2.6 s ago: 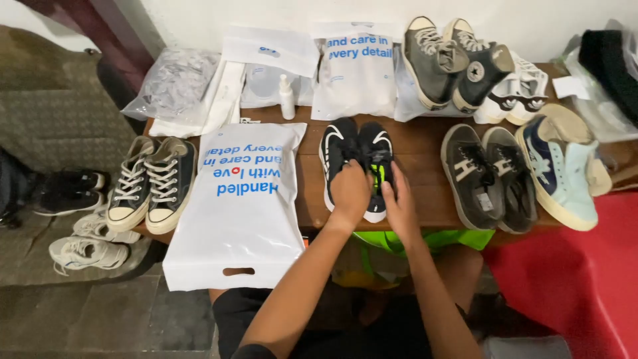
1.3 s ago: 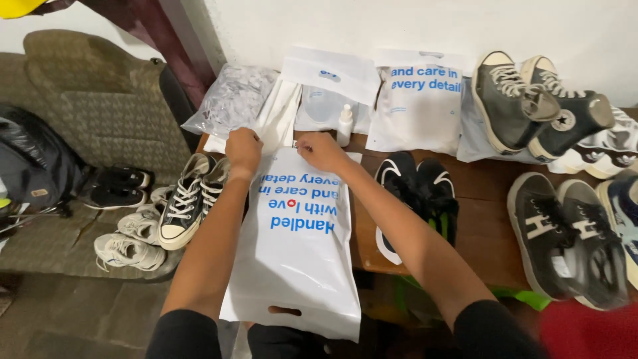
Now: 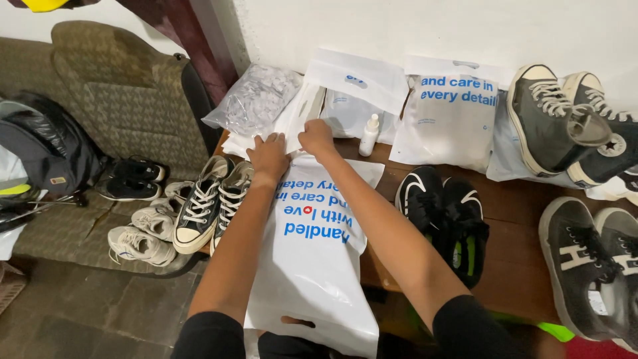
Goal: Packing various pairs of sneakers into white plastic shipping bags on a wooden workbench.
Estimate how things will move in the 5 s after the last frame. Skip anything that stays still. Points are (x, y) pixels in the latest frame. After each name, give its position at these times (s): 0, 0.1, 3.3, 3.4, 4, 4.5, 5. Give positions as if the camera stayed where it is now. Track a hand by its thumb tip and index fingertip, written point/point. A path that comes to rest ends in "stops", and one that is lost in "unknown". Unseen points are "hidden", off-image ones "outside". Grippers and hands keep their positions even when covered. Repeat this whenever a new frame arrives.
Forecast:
white plastic bag with blue lettering: (299, 118) (298, 116) (599, 131) (623, 127) (466, 189) (465, 184) (471, 183)
left hand: (290, 154)/(282, 136) (290, 153)/(281, 135) (525, 98)/(569, 81) (506, 104)/(545, 91) (381, 256)/(409, 230) (449, 264)/(454, 262) (460, 258)/(457, 246)
right hand: (304, 138)/(305, 141) (304, 131)/(304, 134) outside outside (512, 273)/(497, 256) (482, 262)/(481, 265) (471, 264)/(481, 257)

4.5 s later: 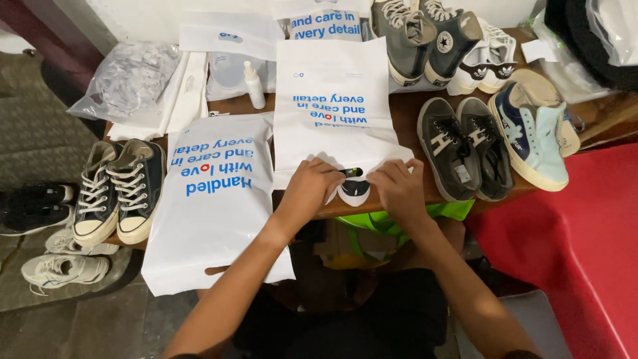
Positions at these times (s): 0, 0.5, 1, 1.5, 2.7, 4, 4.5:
left hand: (341, 184)/(345, 181) (348, 176)/(345, 167) (366, 159)/(369, 151) (379, 147)/(382, 137) (387, 140)/(386, 136) (326, 155)/(338, 146) (301, 94)/(309, 91)
right hand: (370, 175)/(369, 178) (358, 179)/(363, 170) (372, 170)/(370, 172) (388, 152)/(380, 159) (394, 143)/(390, 147) (379, 175)/(365, 165) (380, 185)/(365, 179)

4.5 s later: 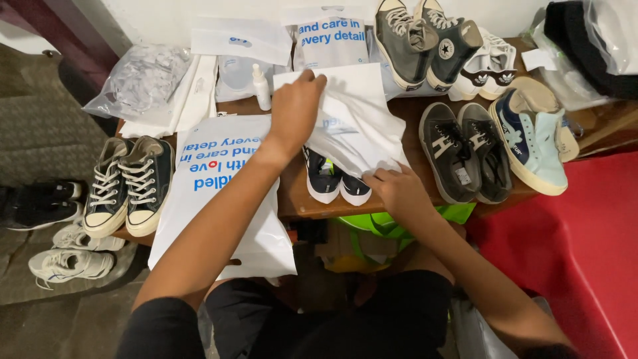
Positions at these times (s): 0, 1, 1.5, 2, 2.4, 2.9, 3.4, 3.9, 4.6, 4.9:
white plastic bag with blue lettering: (349, 115) (344, 105) (353, 79) (342, 26) (330, 37) (332, 40) (330, 56) (334, 73) stops
left hand: (306, 93)/(314, 91) (301, 145)/(310, 141) (278, 78)/(288, 76) (295, 67)/(297, 72) (298, 103)/(296, 106) (296, 110)/(296, 115) (291, 128)/(295, 131) (293, 153)/(297, 153) (301, 149)/(311, 129) (326, 141)/(337, 129)
right hand: (381, 184)/(366, 178) (406, 124)/(405, 133) (419, 64)/(421, 70) (402, 55)/(402, 51) (373, 89)/(379, 90) (373, 96)/(374, 102) (371, 117)/(370, 121) (376, 136)/(375, 140) (337, 179)/(361, 175) (328, 179)/(348, 184)

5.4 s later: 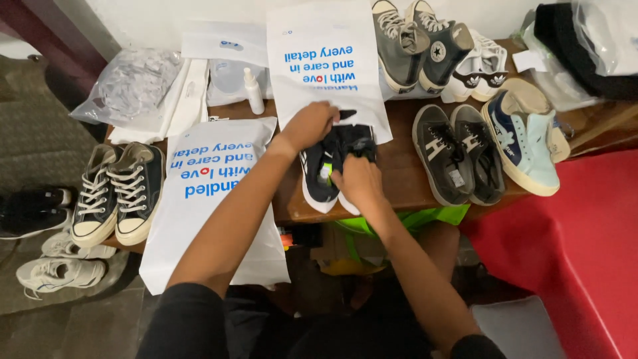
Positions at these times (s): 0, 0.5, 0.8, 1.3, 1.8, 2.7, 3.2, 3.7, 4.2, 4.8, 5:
white plastic bag with blue lettering: (325, 72) (326, 82) (325, 95) (325, 94) (330, 104) (338, 126) (342, 118) (346, 105) (360, 84) (360, 87) (350, 148)
pair of black Nike sneakers: (337, 166) (331, 162) (329, 171) (337, 169) (340, 158) (341, 109) (348, 86) hidden hidden hidden hidden
left hand: (331, 122)/(334, 122) (341, 129)/(349, 126) (328, 148)/(334, 141) (292, 179)/(277, 143) (282, 159)/(279, 140) (278, 112)/(281, 110) (270, 87)/(275, 87) (255, 74)/(261, 75) outside/(252, 4) (252, 78)/(259, 96) (273, 169)/(268, 186)
right hand: (338, 172)/(348, 173) (338, 144)/(345, 149) (334, 149)/(341, 157) (375, 170)/(386, 146) (392, 155)/(390, 146) (407, 106)/(407, 110) (419, 77)/(418, 89) (448, 67)/(447, 75) outside (466, 62)/(459, 72) (443, 150)/(440, 160)

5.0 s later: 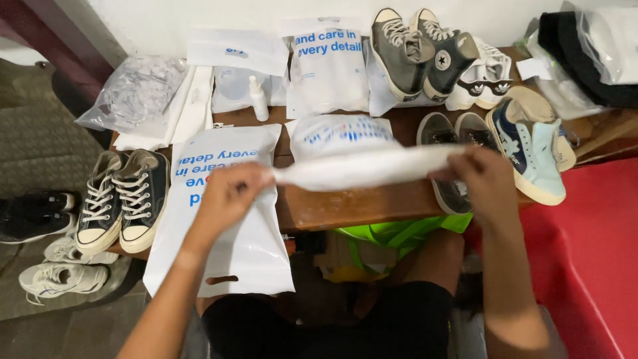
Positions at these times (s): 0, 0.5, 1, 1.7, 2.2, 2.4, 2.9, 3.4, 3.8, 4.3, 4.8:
white plastic bag with blue lettering: (354, 155) (350, 192) (350, 194) (347, 176) (347, 182) (347, 183) (349, 175) stops
left hand: (277, 175)/(272, 193) (282, 264)/(295, 262) (337, 183)/(297, 168) (315, 187)/(287, 170) (279, 242)/(289, 221) (284, 270)/(306, 234) (287, 244)/(301, 232) (280, 239)/(296, 230) stops
right hand: (447, 157)/(444, 167) (438, 258)/(429, 254) (373, 182)/(380, 179) (378, 199)/(400, 166) (416, 207)/(429, 183) (359, 259)/(376, 213) (336, 240)/(327, 237) (322, 225)/(312, 232) (312, 226)/(309, 241) (316, 231)/(316, 241) (360, 225)/(355, 225)

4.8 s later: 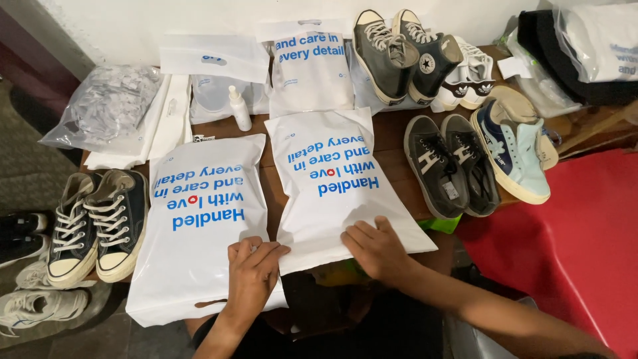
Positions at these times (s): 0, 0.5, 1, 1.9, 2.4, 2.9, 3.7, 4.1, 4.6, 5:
white plastic bag with blue lettering: (337, 185) (334, 186) (336, 187) (338, 205) (333, 206) (332, 206) (344, 211) (248, 222) (192, 237) (188, 233)
left hand: (271, 255)/(288, 247) (268, 254)/(283, 246) (272, 256)/(287, 250) (277, 279)/(291, 278) (280, 280)/(284, 249) (312, 189)/(286, 189) (328, 198)/(313, 192) (217, 216)/(204, 205) (149, 212)/(140, 217) (145, 204)/(132, 206)
right hand: (352, 239)/(347, 238) (403, 229)/(394, 224) (431, 221)/(422, 225) (393, 182)/(395, 171) (376, 170)/(360, 188) (363, 170)/(355, 186) (366, 210)/(371, 203) (273, 228)/(273, 209) (211, 227)/(219, 205) (205, 210)/(227, 183)

